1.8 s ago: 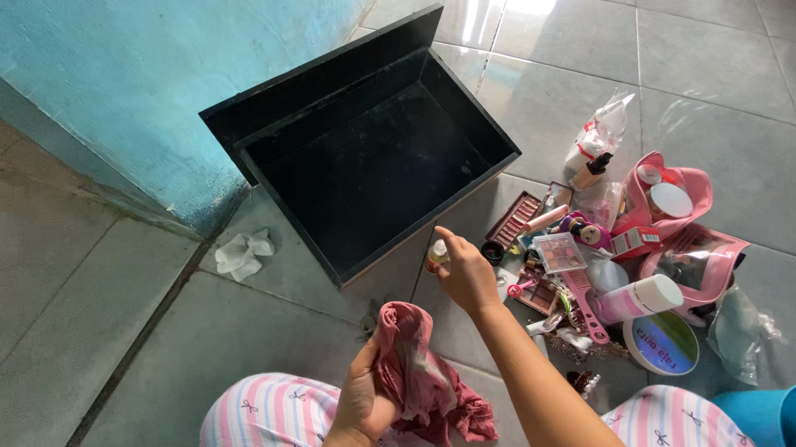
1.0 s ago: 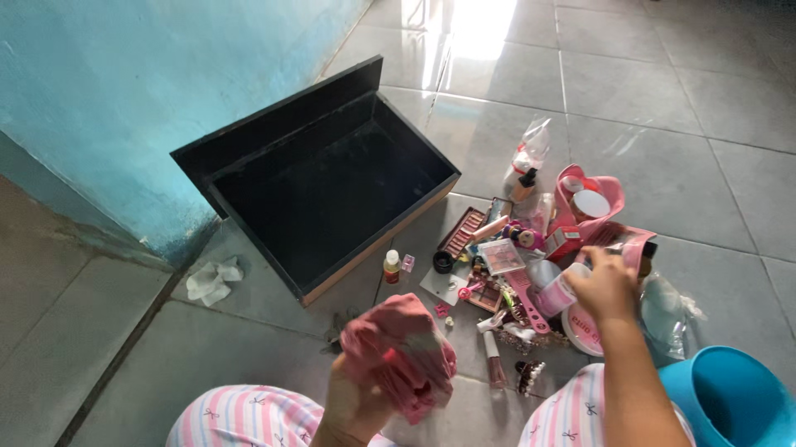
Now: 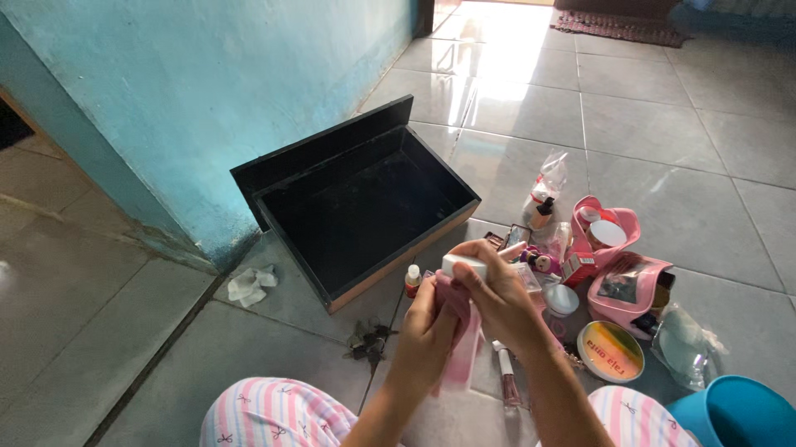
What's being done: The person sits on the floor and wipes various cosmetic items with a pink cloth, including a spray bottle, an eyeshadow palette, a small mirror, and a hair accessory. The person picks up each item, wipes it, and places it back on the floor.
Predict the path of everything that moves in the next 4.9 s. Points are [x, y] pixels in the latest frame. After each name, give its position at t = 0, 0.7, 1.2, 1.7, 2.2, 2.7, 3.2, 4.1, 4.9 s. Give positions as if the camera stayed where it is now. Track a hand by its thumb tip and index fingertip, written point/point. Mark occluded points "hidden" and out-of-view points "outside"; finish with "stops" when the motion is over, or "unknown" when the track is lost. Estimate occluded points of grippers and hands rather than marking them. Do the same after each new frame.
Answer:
pink cloth: [454, 329] [419, 378] [428, 343] [426, 377] [415, 360] [410, 367] [406, 367] [409, 362] [405, 340]
pink bottle with white cap: [463, 317] [444, 331] [434, 349] [433, 324] [415, 298] [386, 324] [389, 319] [425, 298] [420, 251]
left hand: [458, 294]/[463, 298] [429, 325]/[452, 325] [435, 315]/[444, 322] [435, 364]/[440, 344] [380, 287]/[401, 295] [362, 322]/[375, 315] [385, 312]/[390, 317] [385, 317]/[403, 347] [388, 308]/[422, 340]
right hand: [456, 265]/[451, 258] [445, 256]/[436, 263] [443, 275]/[425, 284] [447, 254]/[434, 266] [436, 299]/[408, 287] [426, 327]/[422, 328] [411, 350]/[410, 343] [435, 273]/[442, 248] [425, 244]/[422, 220]

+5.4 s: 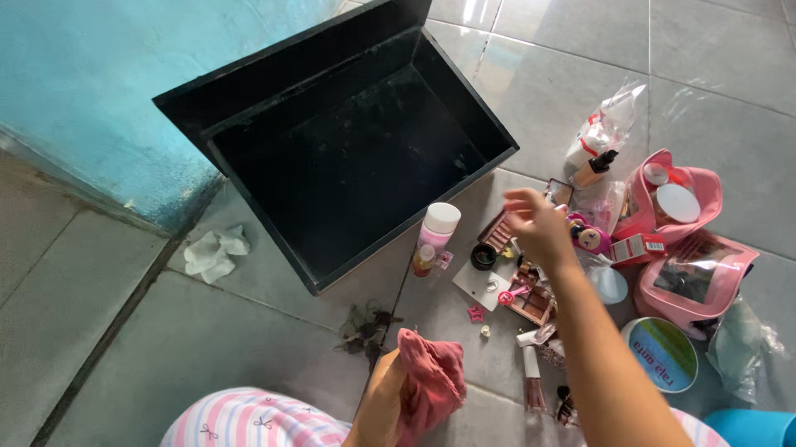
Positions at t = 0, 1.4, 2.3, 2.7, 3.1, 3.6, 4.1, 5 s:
pink cloth: [432, 379] [453, 372] outside outside [467, 422] outside outside [419, 412]
peach cosmetic tube: hidden [527, 236] [457, 309] [413, 355] [468, 363] [466, 378] [463, 392] [433, 316]
left hand: [402, 338]/[444, 379] [420, 326]/[462, 337] [517, 441]/[529, 410] [398, 383]/[443, 394] [451, 406]/[447, 350] [429, 384]/[444, 412] [460, 415]/[443, 352] [432, 346]/[424, 343]
right hand: [510, 212]/[505, 192] [570, 262]/[547, 241] [500, 379]/[488, 363] [456, 423]/[445, 423] [491, 363]/[478, 379] [447, 444]/[435, 432] [484, 436]/[460, 387] [438, 331]/[433, 313]

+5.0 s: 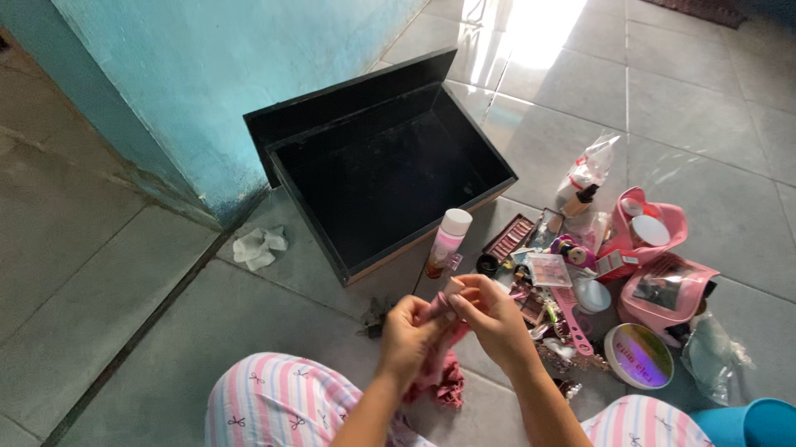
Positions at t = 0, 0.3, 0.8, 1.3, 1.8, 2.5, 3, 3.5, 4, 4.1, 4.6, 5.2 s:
pink cloth: [438, 366] [451, 367] [430, 362] [430, 349] [437, 350] [442, 359] [453, 340] [462, 342] [480, 327] [487, 330] stops
peach cosmetic tube: [450, 292] [468, 328] [452, 279] [446, 271] [455, 268] stops
small clear square eyeshadow palette: [549, 269] [549, 269] [549, 269] [549, 269] [549, 269] [547, 274] [548, 271] [515, 304] [531, 310] [536, 312] hidden hidden
left hand: [450, 312]/[442, 314] [466, 362]/[466, 352] [411, 313]/[422, 321] [406, 307]/[419, 307] [407, 321]/[418, 321] [410, 331]/[427, 335] [425, 314]/[445, 313] [434, 313]/[452, 309] [525, 343]/[504, 306] [539, 365]/[511, 317] [549, 370]/[502, 310] [553, 368]/[508, 311]
right hand: [456, 298]/[451, 288] [474, 310]/[474, 310] [464, 268]/[471, 265] [452, 266]/[460, 261] [460, 281]/[466, 267] [547, 282]/[568, 277] [542, 280]/[569, 276] [543, 292]/[527, 292] [561, 305]/[514, 291] [567, 308]/[518, 293] [537, 318]/[485, 307] [529, 320]/[481, 308]

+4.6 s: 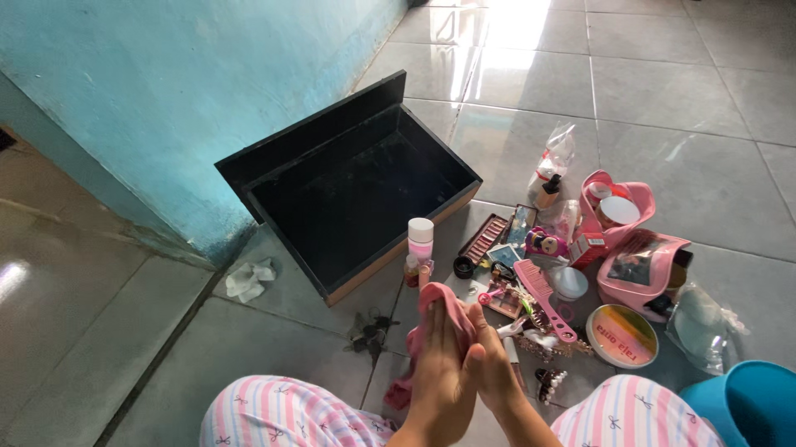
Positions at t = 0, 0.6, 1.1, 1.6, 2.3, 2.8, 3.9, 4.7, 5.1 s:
pink cloth: [433, 320] [429, 321] [434, 341] [420, 342] [441, 351] [437, 319] [437, 324] [446, 354] [447, 360]
small clear square eyeshadow palette: hidden hidden [481, 325] [465, 336] [460, 319] [455, 332] [462, 317] stops
left hand: [477, 350]/[446, 302] [481, 348]/[450, 302] [474, 360]/[447, 319] [383, 311]/[425, 309] [436, 340]/[432, 326] [426, 300]/[431, 294] [448, 305]/[436, 282] [451, 325]/[456, 314] [469, 325]/[437, 316]
right hand: [478, 305]/[435, 301] [477, 308]/[435, 303] [514, 299]/[463, 288] [483, 297]/[447, 296] [482, 311]/[467, 301] [460, 314]/[455, 303] [464, 320]/[466, 285] [493, 302]/[482, 306] [501, 313]/[478, 313]

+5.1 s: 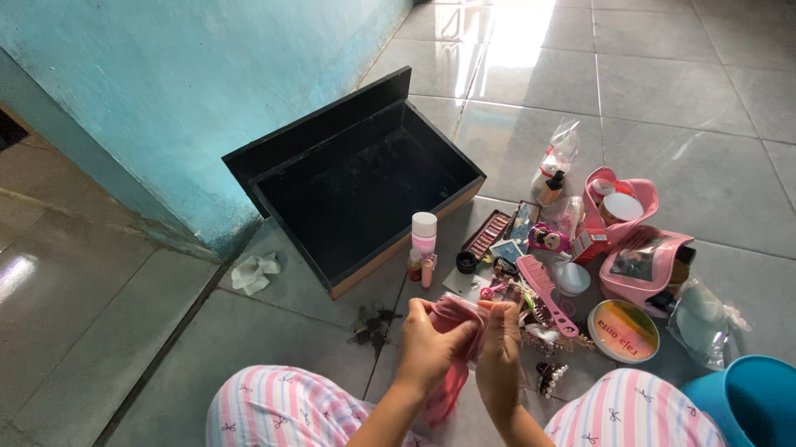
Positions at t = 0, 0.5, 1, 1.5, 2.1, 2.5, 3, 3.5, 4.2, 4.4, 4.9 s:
pink cloth: [450, 354] [449, 366] [451, 366] [445, 364] [443, 353] [419, 388] [424, 385] [424, 384] [421, 363] [428, 366] [441, 372]
small clear square eyeshadow palette: [466, 317] [470, 326] [456, 319] [464, 331] [457, 321] [419, 339] [449, 306] [426, 312] [409, 310] stops
bunch of keys: [373, 327] [373, 327] [373, 327] [373, 327] [373, 327] [373, 327] [373, 327] [352, 320] [342, 331] stops
left hand: [472, 320]/[440, 311] [449, 309]/[453, 308] [475, 326]/[433, 331] [424, 301]/[441, 317] [435, 338]/[448, 335] [389, 319]/[402, 326] [407, 338]/[413, 328] [392, 320]/[385, 322] [383, 321]/[403, 316] [395, 330]/[422, 322] [413, 337]/[441, 331]
right hand: [505, 309]/[481, 309] [508, 306]/[487, 308] [490, 319]/[476, 319] [488, 309]/[479, 318] [486, 312]/[483, 316] [428, 348]/[435, 310] [465, 317]/[477, 302] [443, 321]/[448, 305] [459, 306]/[470, 309] [498, 312]/[508, 298] [508, 305]/[510, 304]

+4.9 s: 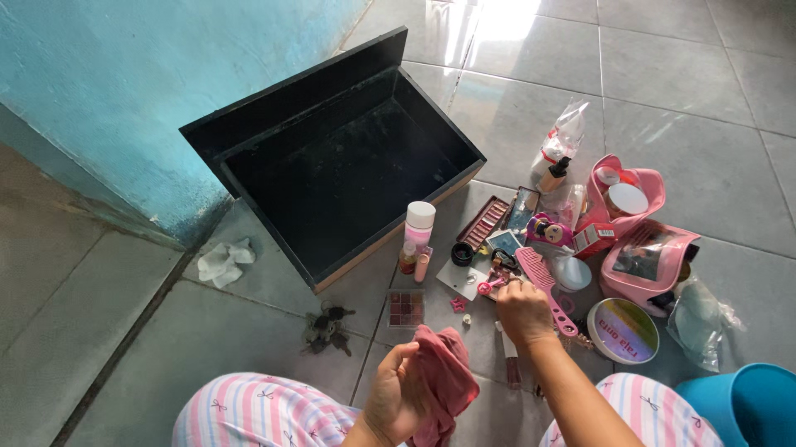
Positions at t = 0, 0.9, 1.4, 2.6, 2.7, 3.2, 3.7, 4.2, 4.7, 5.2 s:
pink cloth: [443, 379] [462, 369] [472, 399] [500, 352] [514, 349] [476, 331] [399, 364] [415, 301] [394, 346] [442, 314]
peach 12-color eyeshadow palette: [500, 288] [535, 287] [475, 305] [445, 336] [436, 339] [433, 358] [399, 354] [413, 368] [424, 362] [420, 368]
left hand: [414, 344]/[445, 337] [431, 351]/[460, 335] [409, 306]/[484, 309] [442, 316]/[463, 322] [430, 317]/[452, 315] [400, 313]/[441, 314] [368, 304]/[388, 349] [390, 319]/[426, 318] [383, 327]/[429, 332] [385, 323]/[436, 319]
right hand: [508, 298]/[510, 297] [547, 298]/[552, 282] [503, 340]/[504, 319] [534, 321]/[522, 314] [563, 313]/[545, 297] [488, 320]/[481, 288] [416, 410]/[391, 386] [423, 332]/[410, 313] [421, 387]/[408, 370] [444, 337]/[440, 317]

